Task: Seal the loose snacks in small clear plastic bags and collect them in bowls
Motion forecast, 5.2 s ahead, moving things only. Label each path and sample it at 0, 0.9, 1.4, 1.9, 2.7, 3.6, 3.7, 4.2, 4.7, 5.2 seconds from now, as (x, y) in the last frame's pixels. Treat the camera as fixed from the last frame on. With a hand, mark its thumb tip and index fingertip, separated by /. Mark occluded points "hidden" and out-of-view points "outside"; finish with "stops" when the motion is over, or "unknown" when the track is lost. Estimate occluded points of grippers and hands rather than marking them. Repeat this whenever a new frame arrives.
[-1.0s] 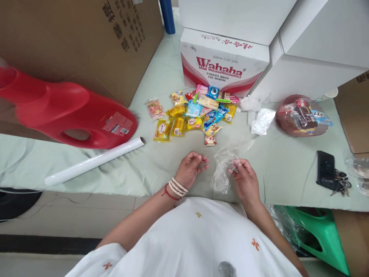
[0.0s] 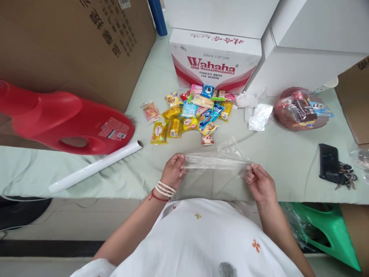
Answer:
clear plastic bag: (218, 161) (228, 169) (218, 156) (214, 159) (226, 166) (208, 168) (208, 170) (212, 171) (222, 175) (219, 175)
left hand: (188, 155)/(186, 160) (209, 153)/(204, 160) (194, 149)/(196, 155) (185, 142)/(188, 148) (199, 170)/(204, 173) (184, 189)/(186, 191) (188, 189)/(185, 191) (174, 194)/(174, 198) (203, 179)/(207, 168) (202, 185)/(204, 166)
right hand: (252, 166)/(252, 168) (252, 168)/(252, 170) (253, 153)/(251, 151) (236, 183)/(228, 183) (237, 187)/(231, 180) (242, 177)/(240, 174) (230, 176)/(233, 171) (242, 165)/(244, 161) (248, 174)/(250, 171) (222, 118)/(217, 117)

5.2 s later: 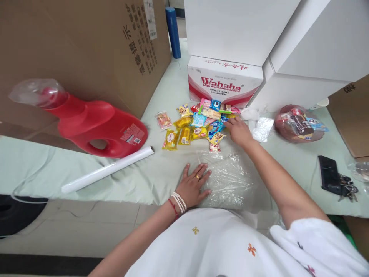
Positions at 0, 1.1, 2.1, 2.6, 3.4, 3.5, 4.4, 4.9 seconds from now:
blue cracker packets: (217, 126) (259, 142) (244, 134) (240, 164) (222, 180) (222, 180) (219, 177) (220, 179)
left hand: (209, 191)/(211, 172) (207, 187)/(211, 175) (207, 186)/(211, 175) (208, 189)/(210, 170) (197, 192)/(200, 194) (200, 182)/(200, 184) (197, 169)/(204, 170) (203, 178)/(200, 178)
right hand: (228, 129)/(223, 127) (262, 142)/(263, 136) (244, 136)/(245, 131) (239, 165)/(235, 150) (242, 202)/(238, 202) (244, 190)/(240, 191) (228, 182)/(218, 180) (231, 185)/(217, 181)

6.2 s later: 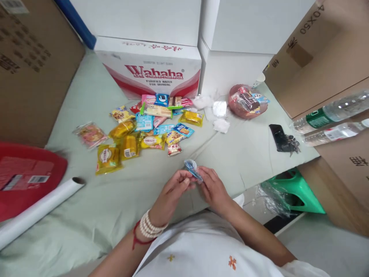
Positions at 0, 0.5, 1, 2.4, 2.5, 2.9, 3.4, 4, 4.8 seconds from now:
clear plastic bag: (193, 170) (266, 82) (249, 93) (252, 97) stops
blue cracker packets: (193, 170) (266, 82) (248, 93) (252, 97) stops
clear plastic bag: (221, 125) (221, 125) (221, 125) (218, 127) (216, 128) (219, 127) (205, 145) (192, 159) (175, 164)
right hand: (200, 184)/(192, 171) (274, 78)/(275, 72) (251, 82)/(251, 82) (222, 129)/(223, 133) (222, 130)/(222, 133) (219, 133)/(221, 134) (210, 149)/(212, 151) (201, 162)/(200, 164) (182, 168)/(183, 168)

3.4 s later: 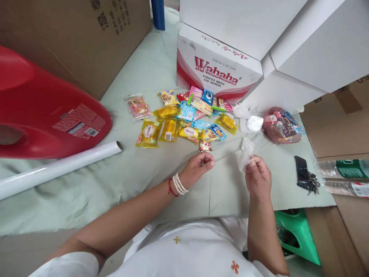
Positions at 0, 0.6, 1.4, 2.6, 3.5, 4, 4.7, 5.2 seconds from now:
clear plastic bag: (245, 155) (230, 164) (213, 163) (223, 167) (209, 165) (211, 169) (211, 174) (207, 189)
left hand: (217, 164)/(213, 164) (213, 156)/(211, 162) (216, 165)/(209, 167) (211, 157)/(208, 160) (207, 151)/(201, 159) (211, 153)/(206, 160) (184, 164)/(185, 168) (202, 182)/(201, 185)
right hand: (251, 161)/(249, 163) (239, 170)/(236, 172) (219, 169)/(218, 169) (234, 168)/(233, 175) (217, 176)/(214, 172) (231, 170)/(224, 176) (245, 184)/(243, 188) (217, 199)/(215, 176)

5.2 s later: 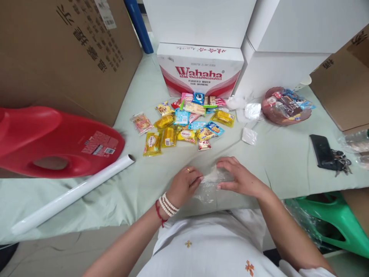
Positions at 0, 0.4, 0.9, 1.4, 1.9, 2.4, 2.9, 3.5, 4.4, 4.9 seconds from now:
clear plastic bag: (210, 183) (210, 176) (221, 174) (219, 176) (219, 176) (219, 176) (219, 176) (219, 176) (219, 176) (216, 174)
light blue cracker packets: (211, 128) (211, 128) (211, 128) (208, 126) (196, 124) (198, 126) (176, 112) (204, 114) (210, 169) (214, 166)
left hand: (202, 178)/(203, 180) (183, 159)/(184, 168) (201, 184)/(202, 167) (198, 195)/(198, 168) (197, 192)/(198, 168) (196, 190)/(198, 168) (197, 190)/(198, 168) (198, 191)/(197, 170) (195, 191)/(196, 169) (188, 199)/(194, 196)
right hand: (216, 191)/(213, 170) (233, 152)/(234, 156) (239, 146)/(241, 151) (210, 130)/(213, 125) (198, 121)/(197, 123) (199, 129)/(201, 126) (175, 116)/(182, 110) (205, 116)/(203, 96) (211, 172)/(202, 160) (237, 198)/(230, 194)

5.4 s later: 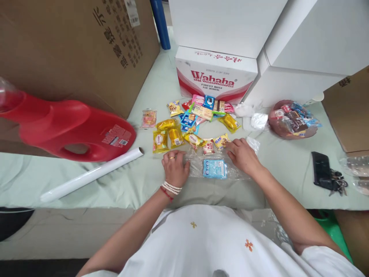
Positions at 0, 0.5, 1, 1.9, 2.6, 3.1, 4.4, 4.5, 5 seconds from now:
clear plastic bag: (214, 165) (215, 166) (218, 170) (221, 169) (230, 160) (294, 102) (284, 107) stops
light blue cracker packets: (214, 168) (214, 168) (212, 168) (218, 168) (232, 159) (294, 102) (282, 107) stops
folded clear plastic bag: (253, 145) (253, 145) (253, 145) (253, 145) (253, 145) (253, 145) (214, 162) (215, 163) (216, 165)
left hand: (187, 160)/(185, 154) (206, 170)/(211, 167) (186, 165)/(183, 159) (213, 169)/(206, 160) (223, 172)/(225, 164) (189, 184)/(186, 183) (215, 163)/(212, 165) (216, 165)/(213, 166) (218, 167)/(215, 168)
right hand: (228, 151)/(225, 147) (215, 161)/(209, 161) (216, 179)/(203, 175) (232, 168)/(231, 168) (228, 169)/(223, 161) (309, 88)/(301, 95) (221, 164)/(216, 162) (218, 167)/(216, 167) (221, 170)/(219, 171)

